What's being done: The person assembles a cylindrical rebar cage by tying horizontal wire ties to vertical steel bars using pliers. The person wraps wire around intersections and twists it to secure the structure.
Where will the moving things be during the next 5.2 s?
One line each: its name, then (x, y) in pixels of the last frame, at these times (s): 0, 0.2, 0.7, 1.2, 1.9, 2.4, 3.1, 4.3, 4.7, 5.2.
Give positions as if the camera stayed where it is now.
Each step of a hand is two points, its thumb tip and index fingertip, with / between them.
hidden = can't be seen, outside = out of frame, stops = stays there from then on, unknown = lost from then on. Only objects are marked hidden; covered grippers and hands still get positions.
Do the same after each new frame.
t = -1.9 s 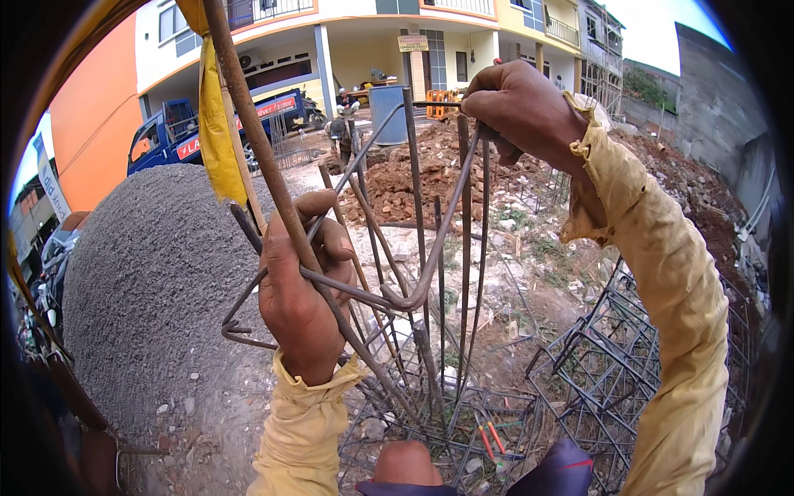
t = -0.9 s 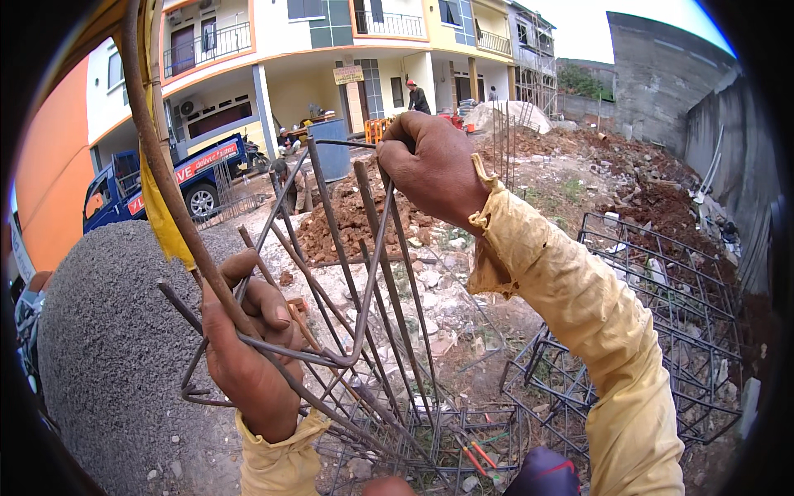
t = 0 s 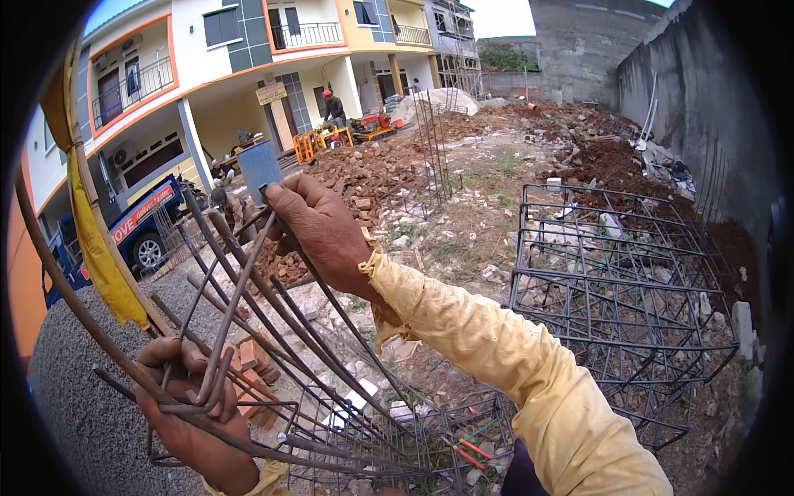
square steel rebar stirrup: (217, 316) (219, 336) (243, 352) (274, 376) (277, 379) (284, 387) (313, 404) (364, 443) (355, 436) (357, 427)
left hand: (137, 375)/(168, 335) (127, 390)/(185, 335) (193, 380)/(188, 356) (223, 409)/(227, 381) (243, 409)/(232, 385) (247, 416)/(244, 396) (283, 442)/(282, 421) outside/(298, 493) (324, 474)/(311, 452) (334, 460)/(329, 447)
right hand: (271, 190)/(269, 202) (277, 205)/(279, 201) (293, 231)/(275, 217) (310, 257)/(290, 259) (309, 260)/(291, 258) (309, 268)/(291, 266) (336, 300)/(313, 299) (448, 393)/(441, 393) (473, 470)/(471, 438) (488, 457)/(479, 436)

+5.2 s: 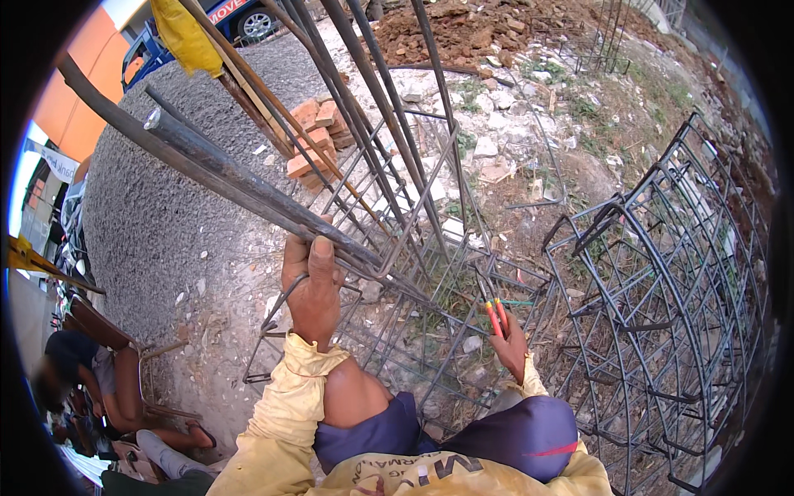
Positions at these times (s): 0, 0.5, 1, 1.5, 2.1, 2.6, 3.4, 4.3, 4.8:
square steel rebar stirrup: (372, 208) (358, 212) (366, 230) (363, 241) (363, 252) (376, 246) (386, 252) (402, 258) (402, 255)
orange-handled pliers: (493, 306) (481, 197) (368, 213) (374, 211) (389, 174) (400, 210) (400, 222) (388, 243) (410, 246)
left hand: (318, 238)/(325, 221) (309, 249)/(313, 219) (330, 252)/(314, 225) (310, 259)/(309, 237) (309, 254)/(318, 245) (336, 264)/(345, 263) (351, 275)/(360, 270) (362, 272)/(376, 284) (362, 269)/(375, 286)
right hand: (494, 337)/(502, 307) (520, 290)/(538, 200) (460, 256)/(417, 187) (454, 269)/(419, 198) (446, 265)/(427, 195) (448, 278)/(430, 216) (452, 282)/(435, 218) (447, 298)/(424, 246) (454, 290)/(431, 246)

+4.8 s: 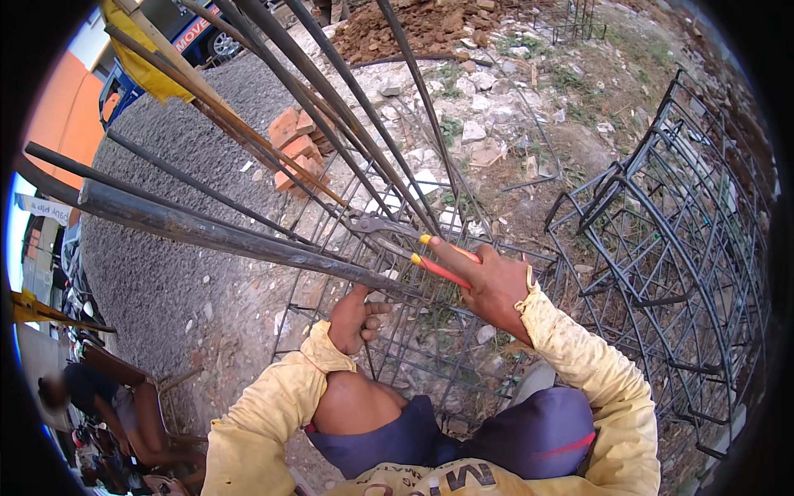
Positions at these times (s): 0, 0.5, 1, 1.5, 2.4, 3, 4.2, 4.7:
orange-handled pliers: (413, 247) (426, 253) (477, 213) (436, 205) (455, 280) (479, 292) (457, 303) (471, 304)
left hand: (367, 274)/(383, 290) (381, 268)/(392, 286) (378, 265)/(382, 288) (379, 266)/(383, 291) (380, 265)/(381, 287) (380, 263)/(380, 287) (374, 269)/(372, 290) (369, 268)/(374, 290)
right hand: (466, 287)/(436, 244) (477, 283)/(449, 241) (509, 258)/(507, 210) (489, 243)/(464, 202) (499, 307)/(481, 270) (488, 329)/(497, 287) (433, 336)/(439, 334) (452, 345)/(457, 341)

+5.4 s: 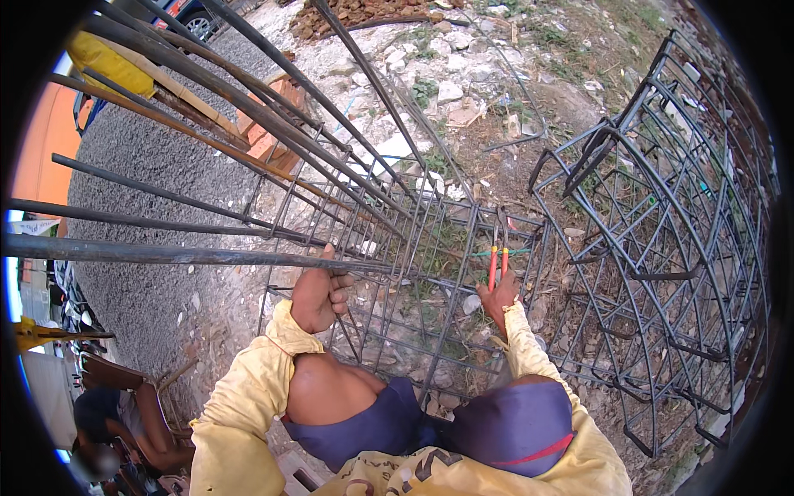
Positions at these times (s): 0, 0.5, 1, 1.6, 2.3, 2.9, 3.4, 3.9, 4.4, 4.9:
orange-handled pliers: (499, 249) (492, 254) (492, 253) (494, 255) (481, 280) (478, 306) (630, 273) (576, 234) (567, 228) (567, 228)
thin tie wire: hidden hidden hidden hidden (432, 326) (456, 262) (467, 288) (480, 291) (440, 283) (398, 274)
left hand: (327, 247)/(344, 271) (367, 307)/(364, 325) (366, 298)/(362, 311) (346, 328)/(349, 331) (424, 312)/(423, 312) (457, 251)/(450, 260) (459, 281)/(446, 291) (478, 291)/(466, 299) (469, 330)/(465, 316) (381, 283)/(380, 259)
right hand: (476, 289)/(506, 274) (482, 295)/(509, 266) (499, 280)/(516, 262) (482, 259)/(496, 243) (466, 283)/(484, 267) (489, 306)/(495, 301) (650, 270)/(653, 239) (587, 226)/(613, 205) (488, 260)/(476, 256) (414, 261)/(414, 259)

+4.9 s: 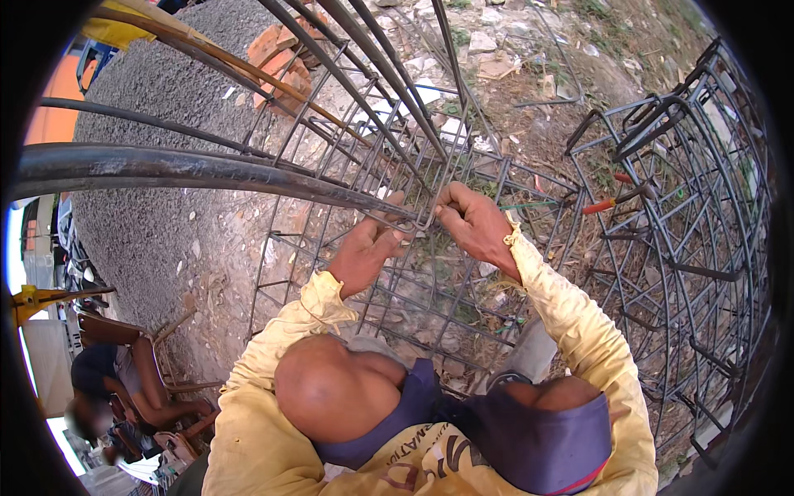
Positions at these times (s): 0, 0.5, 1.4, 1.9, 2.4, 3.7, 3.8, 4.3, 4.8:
thin tie wire: (422, 223) (432, 233) (435, 239) (415, 229) (416, 216) (415, 238) (416, 236) (427, 230) (427, 226)
left hand: (403, 231)/(402, 204) (387, 233)/(395, 223) (415, 265)/(434, 250) (386, 251)/(392, 217) (392, 219)/(416, 190) (400, 256)/(399, 237) (396, 250)/(391, 224) (376, 259)/(363, 216) (418, 241)/(431, 217)
right hand: (443, 210)/(442, 208) (463, 246)/(455, 230) (438, 247)/(435, 223) (433, 223)/(438, 231) (425, 213)/(446, 228) (428, 246)/(431, 233) (433, 244)/(435, 233) (439, 235)/(444, 230) (439, 219)/(436, 232)

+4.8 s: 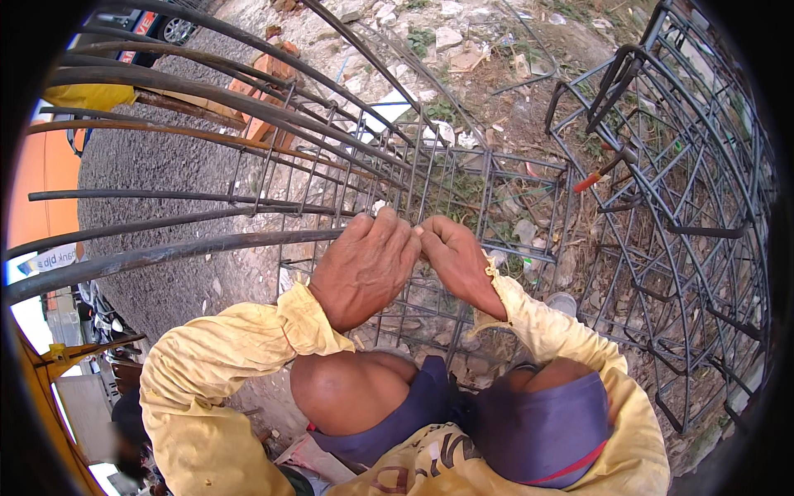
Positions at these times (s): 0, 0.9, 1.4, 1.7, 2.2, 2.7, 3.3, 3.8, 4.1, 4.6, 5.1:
orange-handled pliers: (604, 169) (604, 169) (604, 169) (604, 169) (604, 169) (606, 166) (679, 195) (490, 293) (471, 301) (479, 289) (482, 278)
left hand: (399, 257)/(407, 232) (367, 309)/(375, 276) (350, 219)/(377, 197) (339, 189)/(358, 228) (337, 182)/(351, 218) (332, 196)/(344, 231) (363, 193)/(370, 232) (371, 188)/(377, 226) (371, 184)/(378, 226) (370, 185)/(378, 226) (363, 185)/(376, 229)
right hand: (420, 230)/(422, 242) (418, 232)/(422, 228) (424, 256)/(418, 237) (417, 253)/(420, 241) (421, 234)/(409, 255) (593, 191)/(603, 191) (671, 232)/(667, 212) (496, 303)/(490, 289) (480, 308)/(462, 290) (486, 289)/(467, 281) (490, 282)/(477, 276)

